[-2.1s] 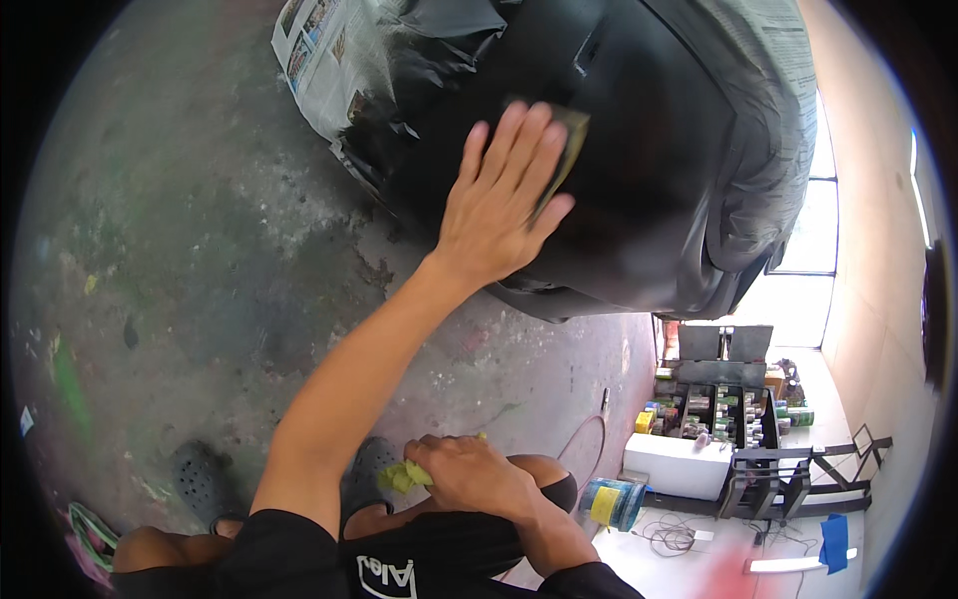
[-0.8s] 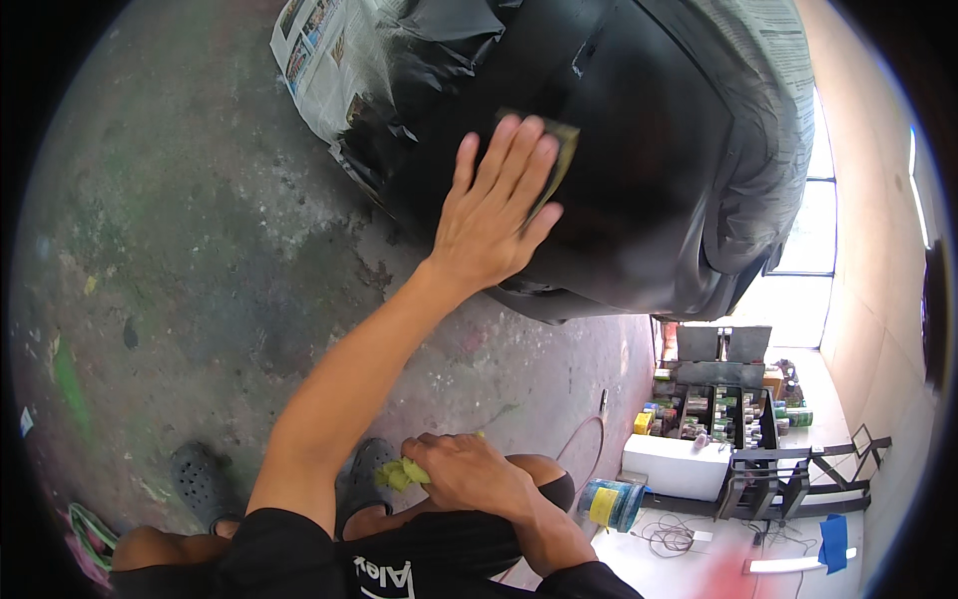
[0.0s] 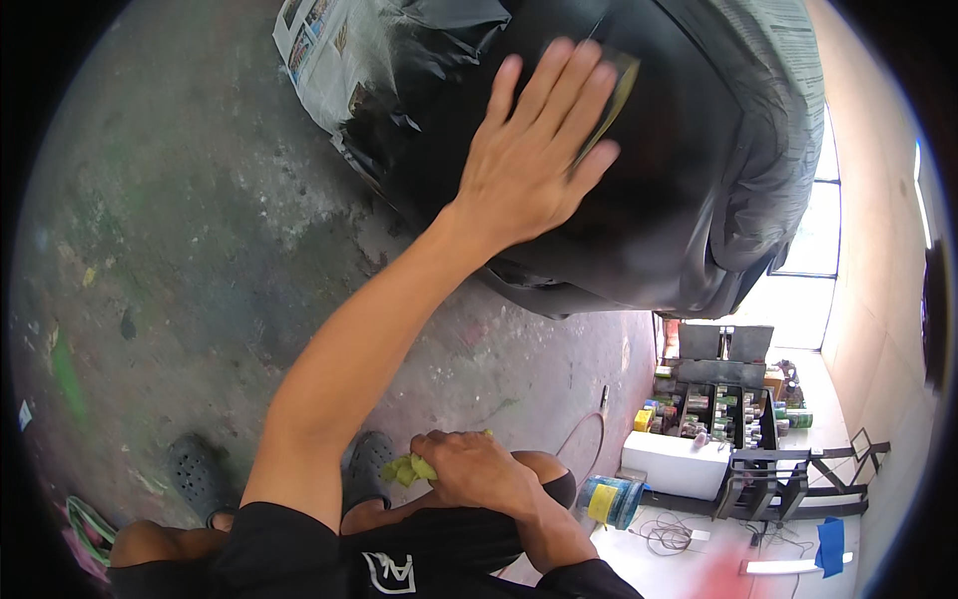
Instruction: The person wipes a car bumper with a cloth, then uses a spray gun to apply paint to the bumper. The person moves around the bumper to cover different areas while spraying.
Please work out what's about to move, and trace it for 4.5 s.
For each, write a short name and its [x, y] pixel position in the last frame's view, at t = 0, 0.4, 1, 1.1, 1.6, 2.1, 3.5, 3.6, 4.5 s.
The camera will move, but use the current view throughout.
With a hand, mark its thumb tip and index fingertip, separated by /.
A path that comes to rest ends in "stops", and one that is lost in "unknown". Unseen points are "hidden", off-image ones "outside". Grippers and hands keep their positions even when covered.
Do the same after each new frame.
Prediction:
black sanding block with sandpaper: [606, 96] [625, 85] [482, 185] [361, 214] [273, 223] [257, 229] [253, 248] [255, 247] [247, 282]
yellow-green cloth: [410, 469] [409, 470] [422, 437] [478, 388] [602, 49] [487, 187] [397, 314] [447, 254] [382, 321]
left hand: [605, 156]/[598, 76] [632, 136]/[629, 53] [476, 234]/[471, 166] [389, 234]/[361, 172] [264, 232]/[300, 230] [249, 237]/[261, 229] [250, 253]/[259, 248] [252, 253]/[259, 245] [238, 293]/[229, 280]
right hand: [431, 480]/[421, 454] [432, 481]/[421, 454] [449, 448]/[428, 415] [514, 415]/[501, 365] [528, 94]/[548, 19] [486, 245]/[454, 185] [397, 350]/[375, 334] [465, 298]/[437, 282] [367, 328]/[374, 307]

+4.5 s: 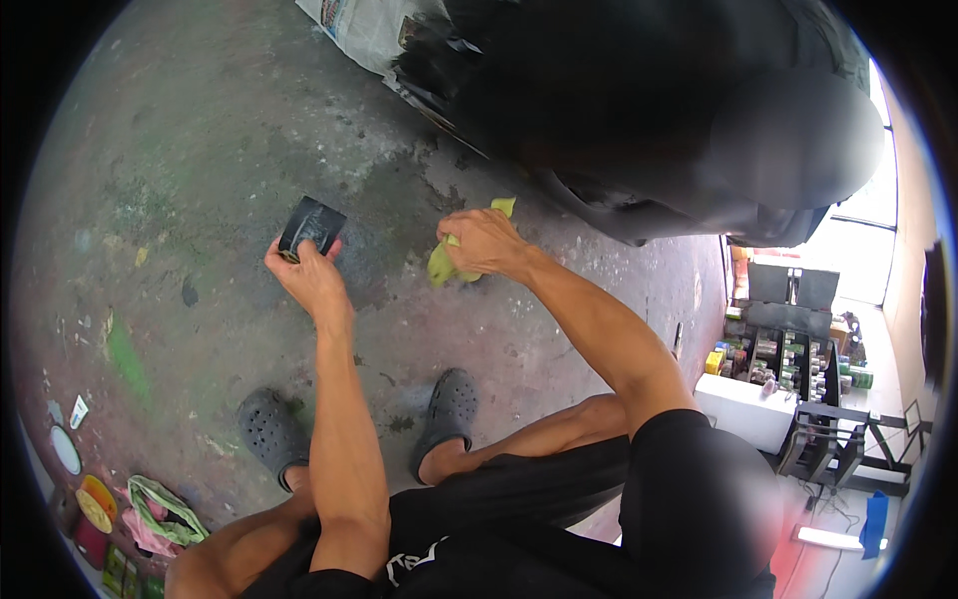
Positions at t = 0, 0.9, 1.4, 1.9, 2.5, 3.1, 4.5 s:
black sanding block with sandpaper: [311, 228] [416, 194] [227, 161] outside outside outside [654, 2]
yellow-green cloth: [458, 252] [501, 332] [504, 395] [480, 396] [520, 396] [517, 393] [539, 350]
left hand: [304, 239]/[292, 230] [408, 196]/[392, 177] [219, 158]/[226, 163] outside [690, 55]/outside [706, 36]/outside [667, 64]/outside
right hand: [443, 259]/[448, 239] [468, 330]/[477, 279] [462, 382]/[468, 335] [438, 396]/[445, 350] [484, 389]/[491, 352] [483, 387]/[487, 348] [538, 347]/[526, 324]

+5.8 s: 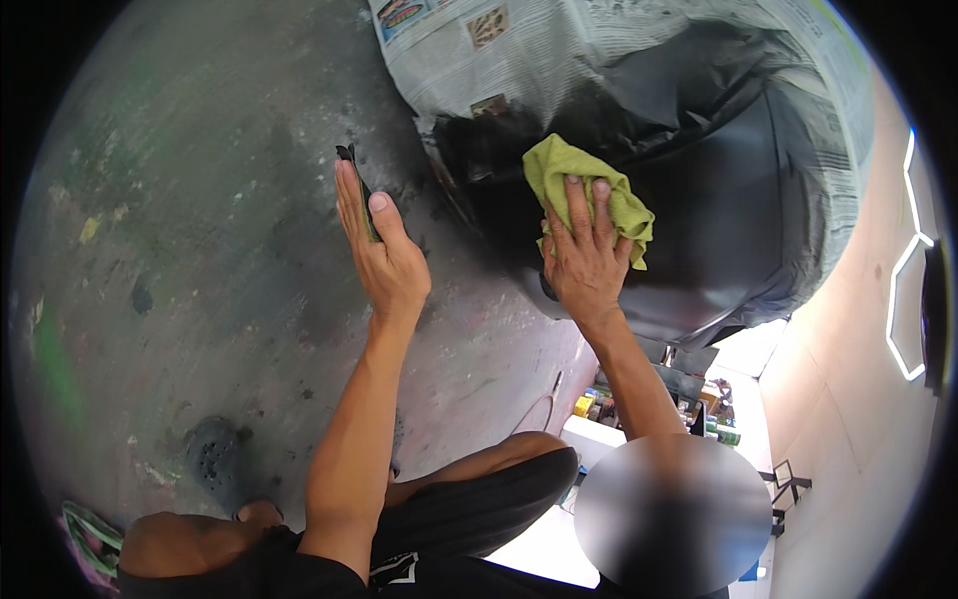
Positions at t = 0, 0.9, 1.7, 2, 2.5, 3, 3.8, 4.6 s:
black sanding block with sandpaper: [359, 192] [355, 185] [221, 170] [429, 165] [693, 228] [749, 209] [749, 214] [686, 239]
yellow-green cloth: [584, 195] [682, 192] [479, 371] [464, 421] [473, 418] [462, 424] [471, 419] [519, 401]
left hand: [379, 195]/[346, 163] [369, 191]/[341, 165] [232, 174]/[213, 156] [448, 179]/[423, 136] [678, 257]/[709, 214] [732, 233]/[765, 191] [737, 229]/[770, 187] [668, 260]/[700, 212]
right hand: [551, 232]/[548, 194] [655, 227]/[664, 185] [479, 402]/[458, 377] [462, 447]/[442, 433] [475, 438]/[452, 422] [468, 442]/[446, 429] [473, 437]/[452, 424] [536, 420]/[522, 401]

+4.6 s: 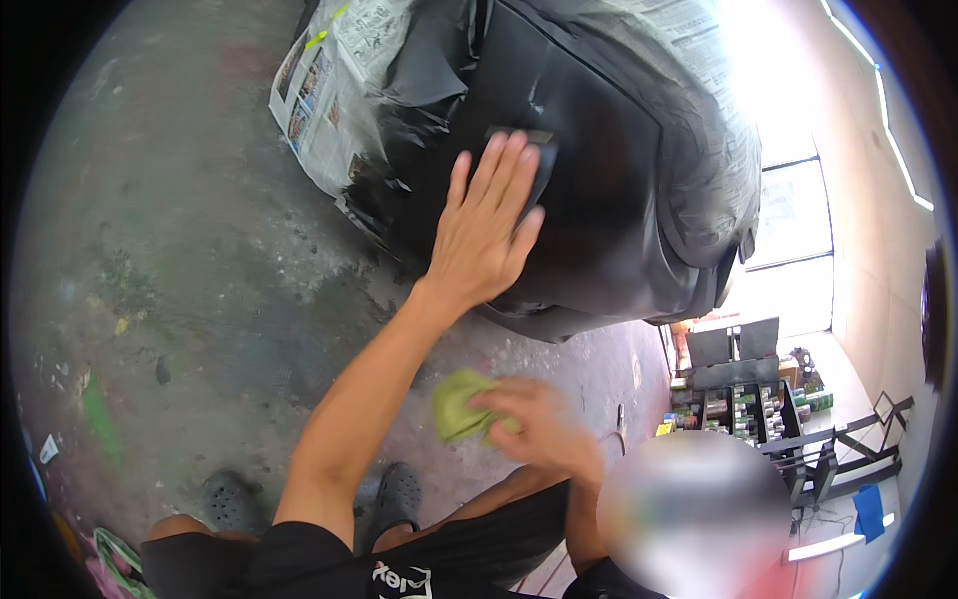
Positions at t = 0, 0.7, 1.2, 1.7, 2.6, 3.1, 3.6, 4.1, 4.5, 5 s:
black sanding block with sandpaper: [534, 165] [356, 224] [279, 262] [269, 249] [341, 435] [527, 529] [598, 550] [551, 522] [612, 525] [686, 521]
yellow-green cloth: [469, 407] [559, 58] [445, 238] [488, 137] [442, 415] [582, 353] [563, 422] outside outside outside
left hand: [532, 196]/[527, 131] [322, 211]/[299, 187] [261, 256]/[244, 241] [285, 248]/[274, 228] [380, 445]/[361, 426] [546, 530]/[485, 523] [617, 538]/[547, 559] [541, 519]/[502, 499] [644, 524]/[632, 521] [702, 548]/[678, 542]
right hand: [496, 424]/[470, 406] [476, 70]/[482, 38] [413, 271]/[409, 254] [490, 186]/[495, 144] [526, 431]/[529, 418] [701, 360]/[681, 361] [695, 425]/[674, 420] outside outside [677, 595]/[664, 597]

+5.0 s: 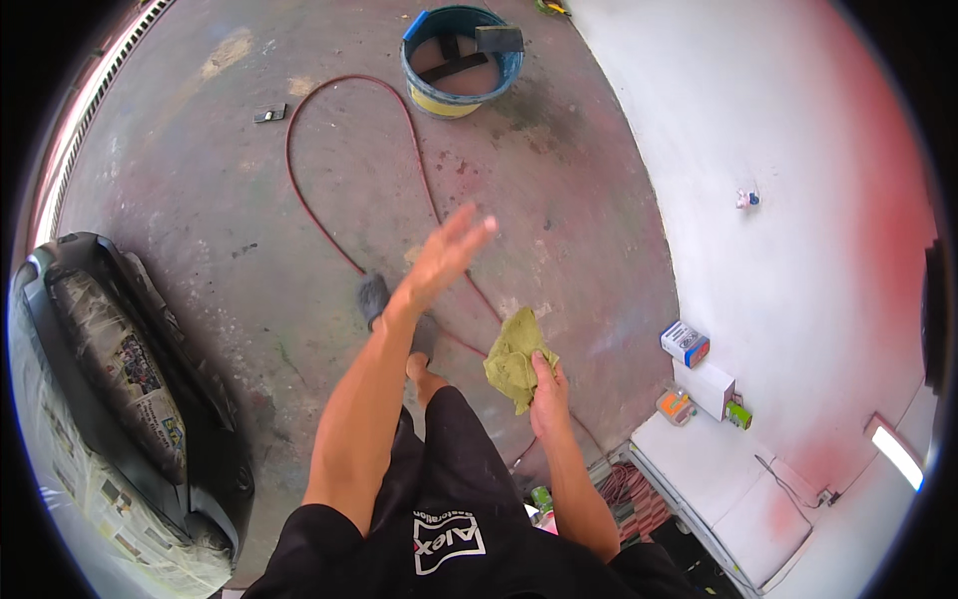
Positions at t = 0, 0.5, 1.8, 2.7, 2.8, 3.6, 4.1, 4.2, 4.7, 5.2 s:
black sanding block with sandpaper: [498, 39] [443, 34] hidden hidden hidden hidden hidden hidden hidden hidden
yellow-green cloth: [518, 359] [455, 252] [464, 65] stops
metal spray gun with paint cup: hidden hidden [482, 493] [482, 493] [482, 493] [482, 493] [485, 488] [492, 491] [534, 535] [516, 556]
red air hose: [322, 228] [322, 228] [322, 228] [322, 228] [322, 228] [322, 228] [322, 228] [456, 394] [459, 469] [470, 517]
left hand: [491, 228]/[466, 207] [449, 204]/[464, 235] [583, 293]/[581, 301] [625, 399]/[619, 394] [619, 414]/[616, 409] [496, 495]/[502, 494] [492, 480]/[488, 479] [502, 483]/[497, 483] [558, 529]/[534, 532] [518, 562]/[513, 548]
right hand: [538, 353]/[530, 348] [502, 179]/[489, 202] [560, 169]/[559, 145] [601, 428]/[570, 413] [608, 445]/[574, 428] [559, 493]/[539, 480] [565, 501]/[555, 488] [568, 496]/[558, 482] [551, 531]/[536, 527] [515, 569]/[504, 559]

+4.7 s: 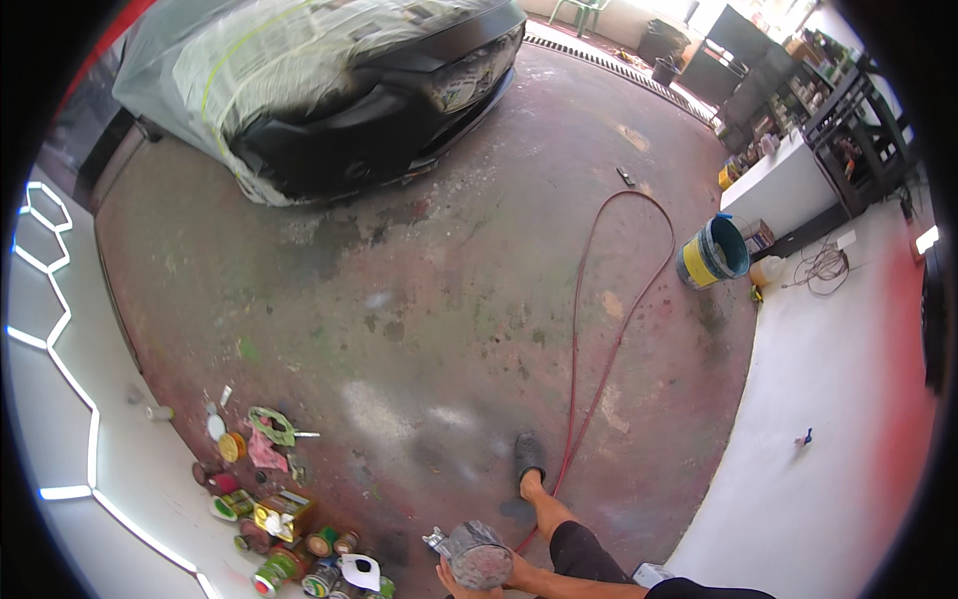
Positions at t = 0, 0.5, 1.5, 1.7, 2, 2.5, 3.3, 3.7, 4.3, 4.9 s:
metal spray gun with paint cup: [461, 551] [617, 401] [716, 100] [716, 77] [692, 48] outside outside outside outside outside
red air hose: [575, 344] [668, 275] [708, 71] [707, 60] [721, 65] [669, 26] outside outside [601, 1] [602, 8]
left hand: [501, 573]/[471, 546] [576, 443]/[569, 435] [686, 148]/[688, 158] [692, 123]/[691, 130] [622, 104]/[604, 106] [573, 84]/[553, 106] [629, 64]/[633, 72] [633, 19]/[625, 25] outside [646, 14]/[636, 23]
right hand: [473, 577]/[463, 552] [589, 426]/[576, 411] [710, 101]/[692, 108] [712, 76]/[696, 81] [691, 47]/[677, 53] outside/[617, 6] outside outside outside outside

